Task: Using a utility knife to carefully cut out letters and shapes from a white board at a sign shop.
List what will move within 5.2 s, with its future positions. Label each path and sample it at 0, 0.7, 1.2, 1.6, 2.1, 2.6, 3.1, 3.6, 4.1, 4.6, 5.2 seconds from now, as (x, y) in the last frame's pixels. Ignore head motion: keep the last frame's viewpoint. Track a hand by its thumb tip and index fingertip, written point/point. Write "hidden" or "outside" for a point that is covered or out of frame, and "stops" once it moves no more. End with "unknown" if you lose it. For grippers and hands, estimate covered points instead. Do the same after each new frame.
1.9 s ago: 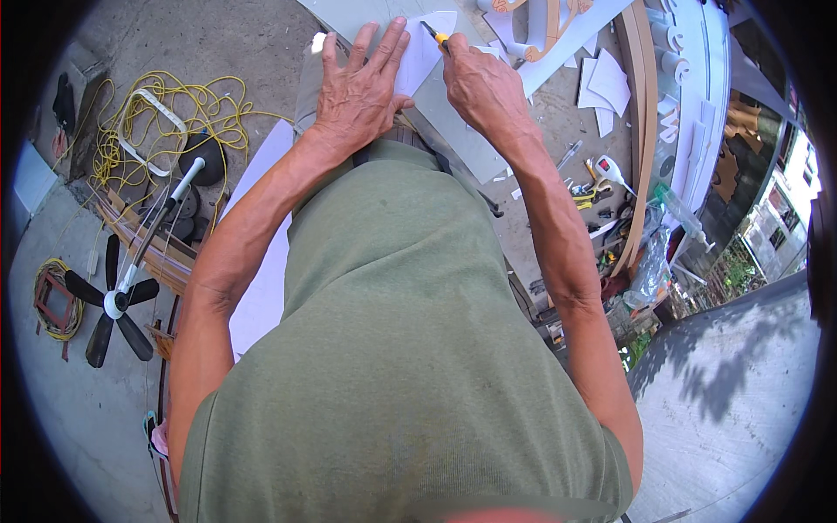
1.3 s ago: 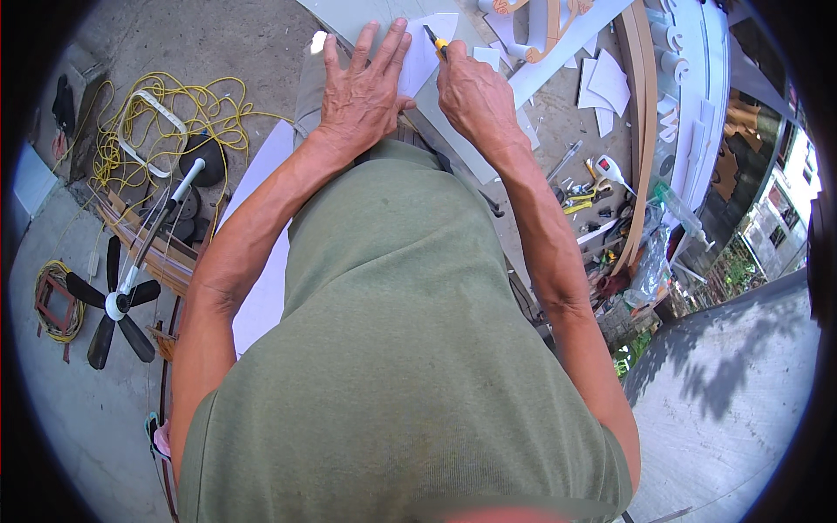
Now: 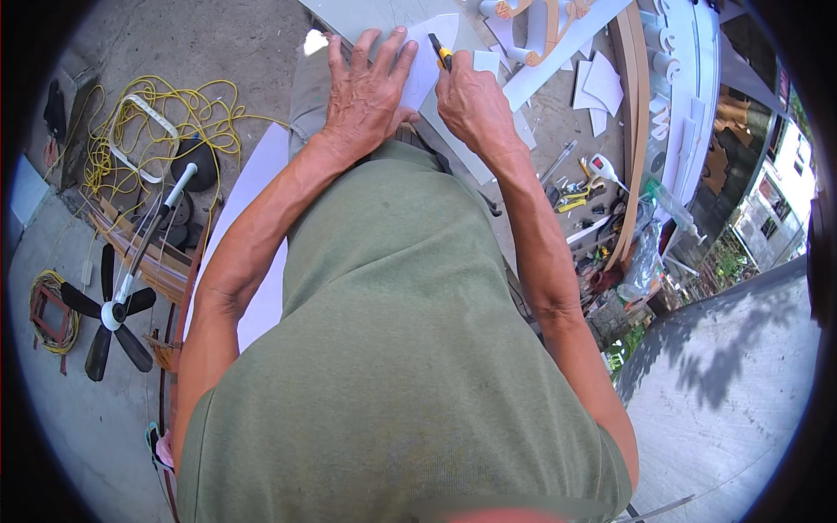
yellow and black utility knife: (446, 58) (442, 61) (443, 66) (443, 68) (445, 73) (446, 80) (446, 82) (446, 84) (446, 88) (446, 91) (478, 95)
right hand: (441, 74)/(458, 76) (433, 77)/(451, 82) (433, 82)/(450, 87) (437, 86)/(453, 89) (441, 90)/(455, 93) (443, 97)/(457, 99) unknown

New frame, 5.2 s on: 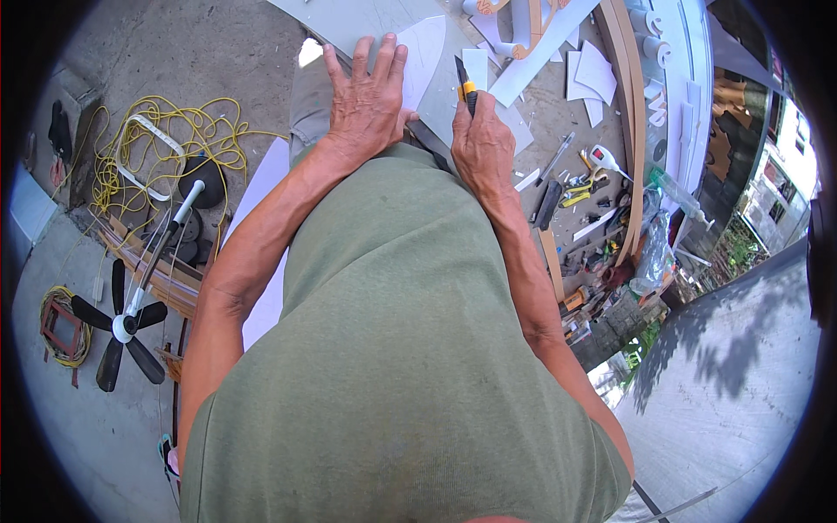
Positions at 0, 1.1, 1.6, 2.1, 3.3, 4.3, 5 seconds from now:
yellow and black utility knife: (469, 93) (466, 76) (458, 78) (455, 77) (448, 77) (441, 84) (441, 85)
right hand: (456, 108)/(470, 108) (456, 77)/(460, 78) (453, 92)/(465, 89) (452, 91)/(462, 86) (445, 92)/(455, 94) (429, 91)/(440, 101) (431, 95)/(441, 107)

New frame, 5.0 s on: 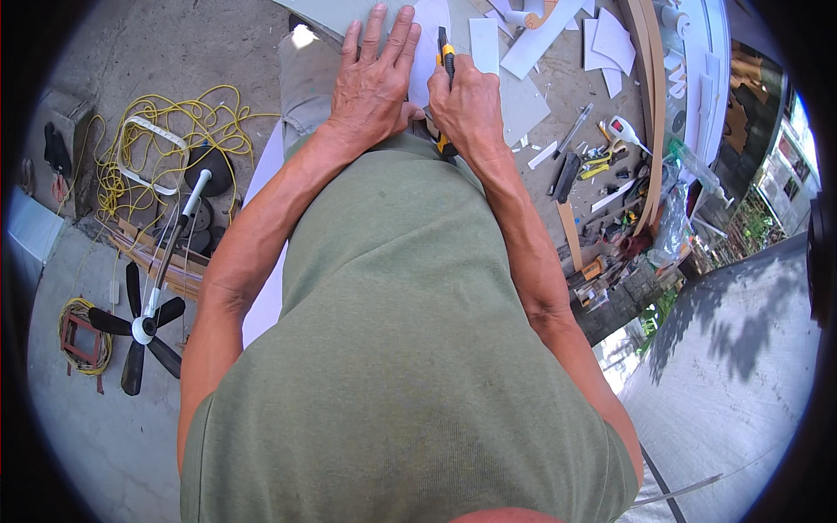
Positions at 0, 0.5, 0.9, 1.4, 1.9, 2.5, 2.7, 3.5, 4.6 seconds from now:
yellow and black utility knife: (447, 59) (451, 59) (452, 59) (449, 63) (447, 69) (448, 74) (448, 75) (466, 86) (479, 79)
right hand: (438, 70)/(450, 81) (446, 73)/(458, 80) (450, 76)/(462, 82) (447, 77)/(457, 85) (446, 86)/(456, 93) (441, 88)/(455, 95) (443, 91)/(454, 93) (460, 95)/(471, 95) (471, 90)/(474, 89)

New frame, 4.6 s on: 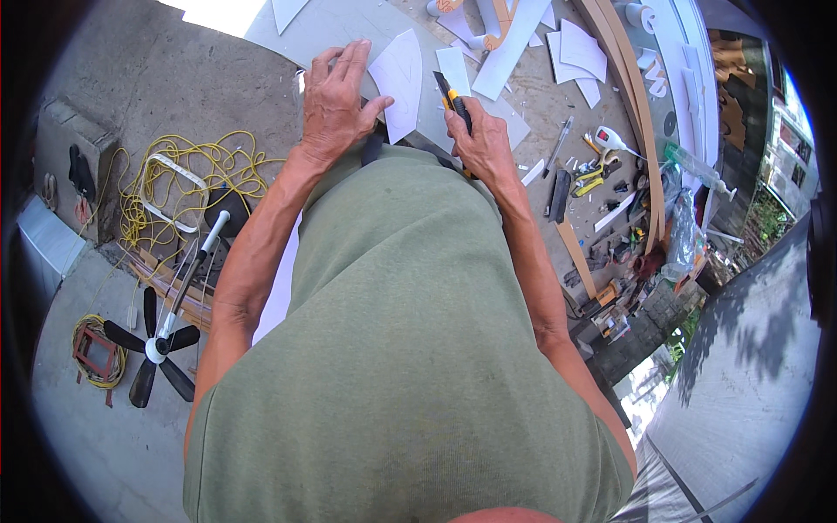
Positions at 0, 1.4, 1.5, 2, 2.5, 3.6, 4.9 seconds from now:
yellow and black utility knife: (456, 105) (406, 71) (402, 66) (425, 122) (436, 104) (423, 96) (416, 94)
curved white board piece: (399, 82) (396, 96) (392, 94) (366, 83) (374, 55) hidden (379, 55)
left hand: (388, 109)/(375, 48) (399, 138)/(386, 136) (391, 139)/(381, 138) (343, 48)/(335, 37) (380, 39)/(379, 0) unknown
right hand: (450, 115)/(454, 115) (405, 83)/(411, 70) (402, 79)/(409, 65) (423, 132)/(426, 118) (431, 115)/(444, 111) (419, 107)/(434, 105) (418, 108)/(428, 111)

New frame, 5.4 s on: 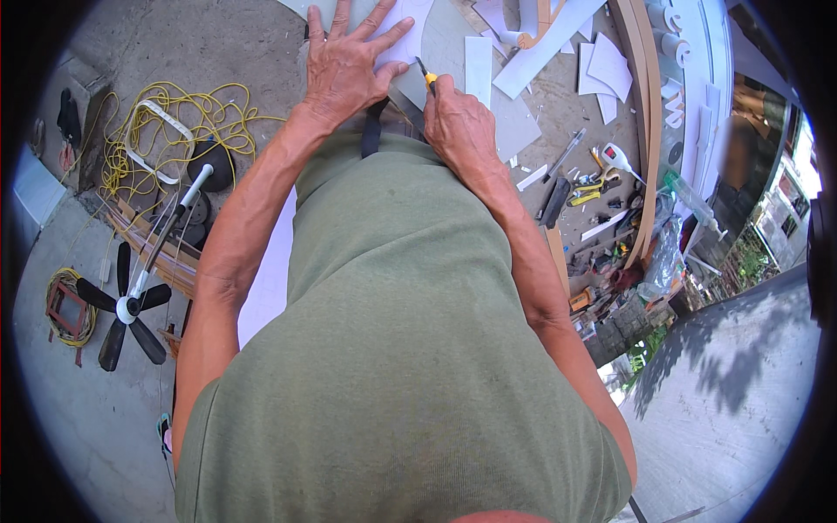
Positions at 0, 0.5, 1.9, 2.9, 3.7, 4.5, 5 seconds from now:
yellow and black utility knife: (432, 81) (439, 98) (427, 77) (464, 80) (494, 66) (478, 90) (477, 93)
curved white board piece: (403, 30) (406, 25) (405, 29) (398, 27) (429, 74) (424, 66) (427, 64)
left hand: (400, 68)/(408, 25) (405, 63)/(419, 23) (402, 67)/(411, 24) (364, 53)/(362, 26) (386, 75)/(415, 24) (405, 88)/(411, 39) (414, 81)/(435, 41)
right hand: (428, 95)/(441, 97) (435, 109)/(449, 112) (431, 98)/(438, 96) (445, 76)/(455, 79) (476, 58)/(483, 60) (469, 99)/(479, 97) (469, 97)/(480, 95)

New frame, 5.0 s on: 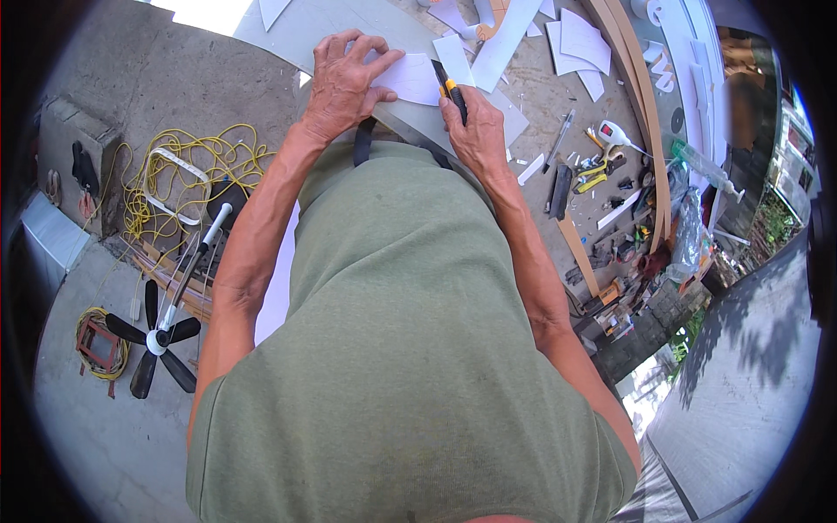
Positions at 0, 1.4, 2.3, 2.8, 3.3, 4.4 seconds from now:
yellow and black utility knife: (454, 94) (445, 89) (440, 78) (438, 79) (437, 81) (467, 92)

